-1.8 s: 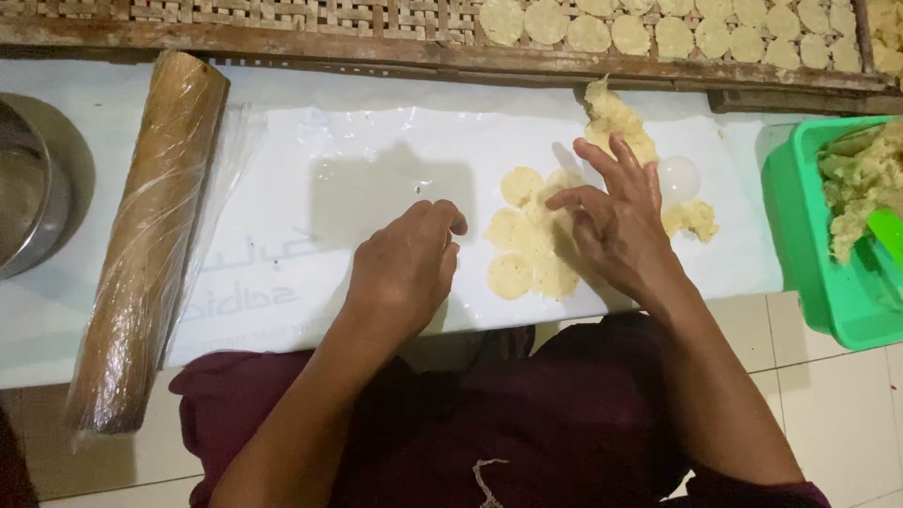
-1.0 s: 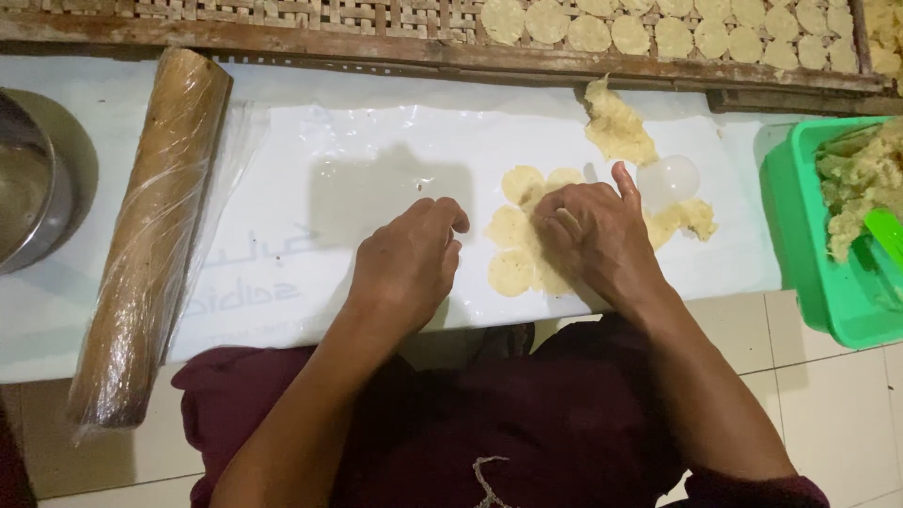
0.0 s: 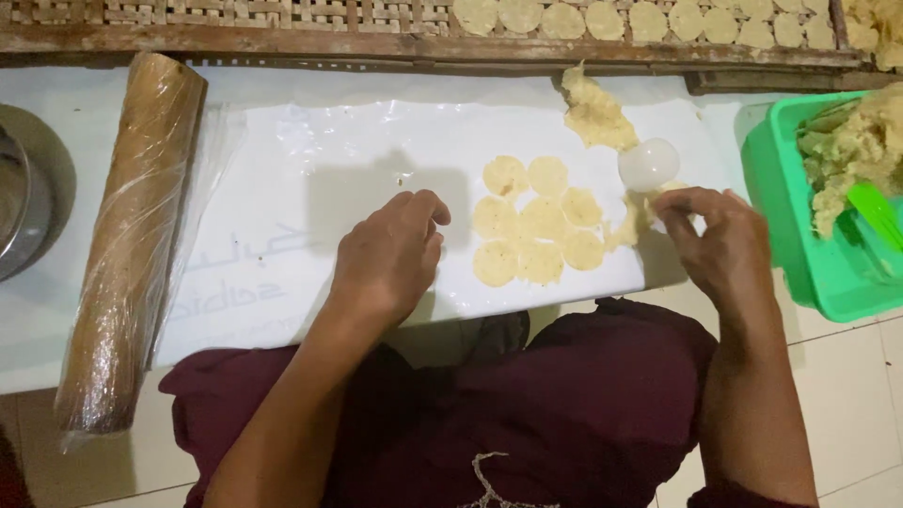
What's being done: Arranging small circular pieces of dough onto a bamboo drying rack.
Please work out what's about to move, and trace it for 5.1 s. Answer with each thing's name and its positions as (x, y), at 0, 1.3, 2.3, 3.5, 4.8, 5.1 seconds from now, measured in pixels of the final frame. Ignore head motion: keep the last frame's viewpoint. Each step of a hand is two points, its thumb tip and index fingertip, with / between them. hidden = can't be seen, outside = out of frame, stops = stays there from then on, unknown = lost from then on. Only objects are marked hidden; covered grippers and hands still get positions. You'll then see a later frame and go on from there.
small translucent plastic cup: (650, 164) (650, 162) (490, 221) (693, 164) (505, 170) (529, 161)
right hand: (662, 214)/(661, 205) (648, 187)/(647, 138) (511, 244)/(484, 206) (687, 188)/(690, 138) (524, 197)/(495, 157) (537, 187)/(514, 137)

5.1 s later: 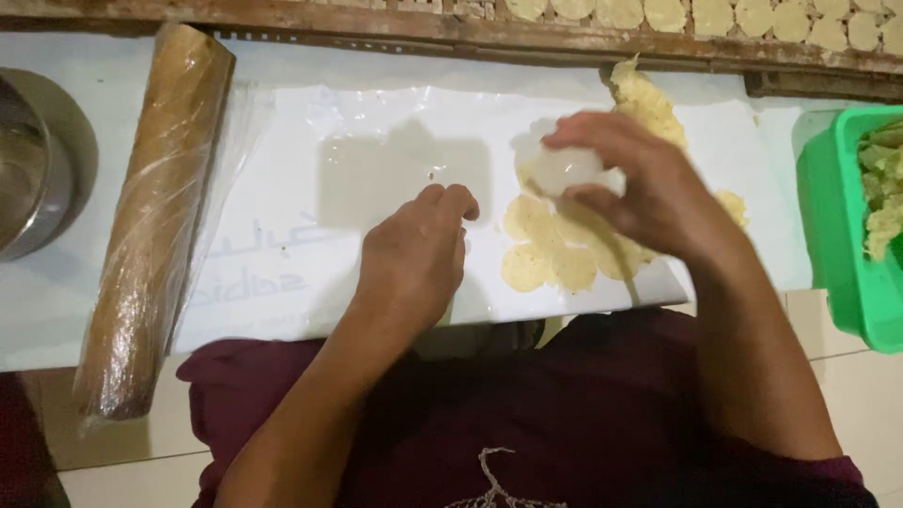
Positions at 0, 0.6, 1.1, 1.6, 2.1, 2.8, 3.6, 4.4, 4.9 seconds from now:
small translucent plastic cup: (569, 171) (764, 189) stops
right hand: (573, 197)/(554, 143) (757, 208)/(782, 161) (639, 238)/(611, 233) (576, 268)/(557, 244) (581, 261)/(565, 253) (577, 267)/(560, 243) (570, 273)/(557, 250) (573, 270)/(553, 245) (560, 254)/(548, 226)

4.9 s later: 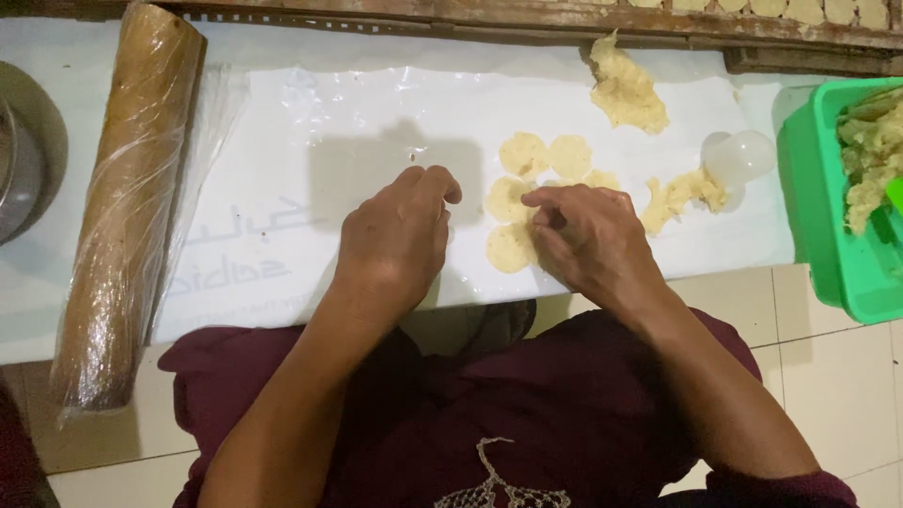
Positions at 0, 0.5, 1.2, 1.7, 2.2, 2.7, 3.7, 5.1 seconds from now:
right hand: (543, 232)/(529, 203) (547, 242)/(530, 204) (551, 227)/(538, 204) (574, 226)/(544, 215) (728, 176)/(728, 163) (777, 183)/(769, 156) (607, 227)/(588, 220) (604, 232)/(597, 215)

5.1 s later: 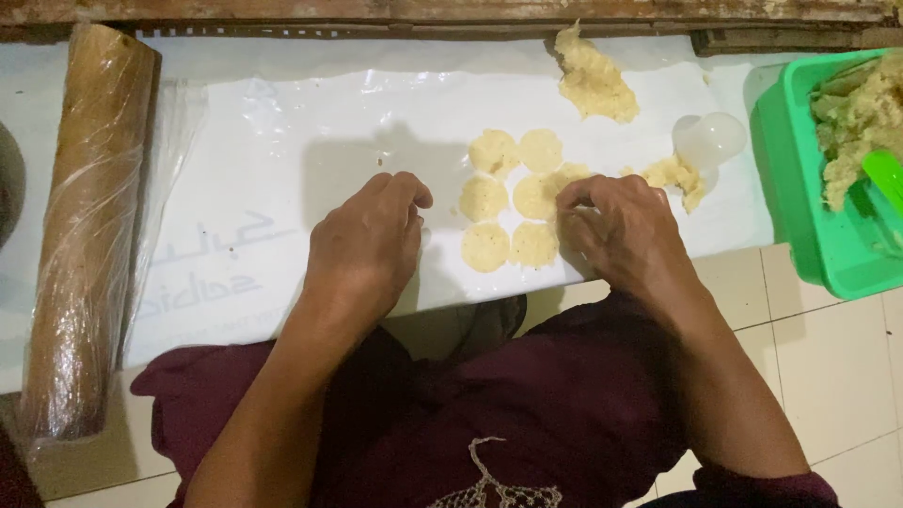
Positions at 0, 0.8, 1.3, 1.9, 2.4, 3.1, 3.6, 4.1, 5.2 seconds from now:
right hand: (574, 225)/(566, 209) (585, 219)/(564, 196) (596, 216)/(577, 194) (633, 172)/(618, 158) (568, 188)/(547, 187) (604, 184)/(587, 174) (587, 227)/(564, 223) (585, 221)/(567, 220) (712, 179)/(703, 165)

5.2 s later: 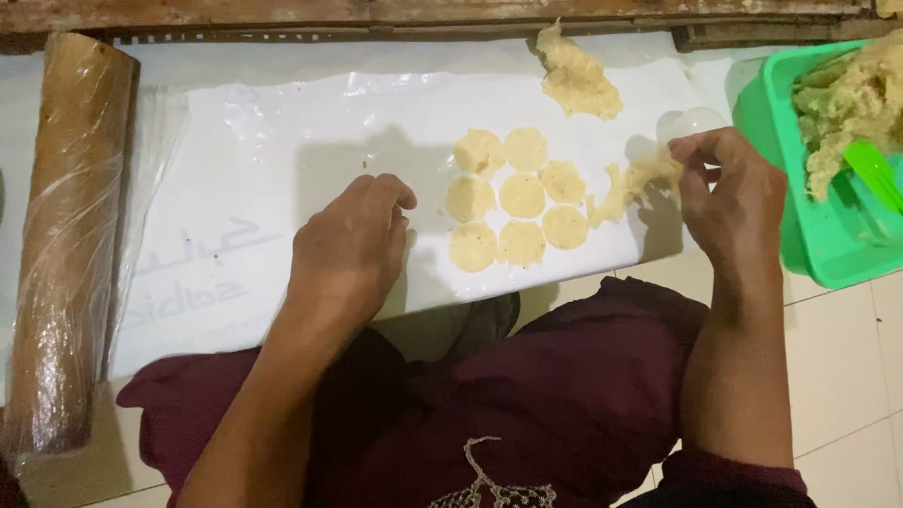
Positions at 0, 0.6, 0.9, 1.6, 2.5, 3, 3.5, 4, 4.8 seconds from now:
small translucent plastic cup: (694, 127) (694, 127) (694, 127) (694, 127) (694, 127) (694, 127) (719, 126) (523, 246) (514, 239)
right hand: (695, 168)/(685, 154) (581, 191)/(554, 172) (561, 190)/(546, 183) (649, 186)/(659, 181) (655, 191)/(676, 189) (736, 144)/(732, 96) (709, 144)/(716, 105) (532, 276)/(510, 231) (520, 271)/(497, 226)

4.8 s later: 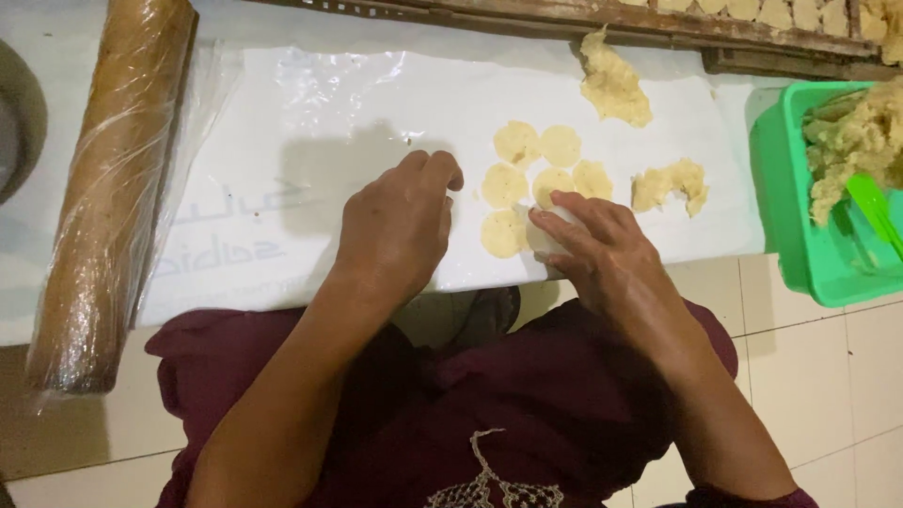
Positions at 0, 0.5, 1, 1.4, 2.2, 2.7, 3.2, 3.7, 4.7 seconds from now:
small translucent plastic cup: (553, 233) (562, 236) (735, 152) stops
left hand: (437, 201)/(445, 186) (433, 203)/(449, 187) (438, 199)/(448, 186) (437, 199)/(452, 184) (436, 201)/(453, 182) (437, 199)/(453, 181) (441, 192)/(447, 183) (435, 184)/(443, 173) (396, 171)/(406, 148)
right hand: (549, 265)/(534, 219) (556, 267)/(543, 220) (751, 152)/(748, 164) (548, 263)/(540, 257) (577, 264)/(550, 262) (609, 264)/(584, 258) (719, 165)/(742, 160) (707, 112)/(732, 108) (574, 216)/(582, 198)

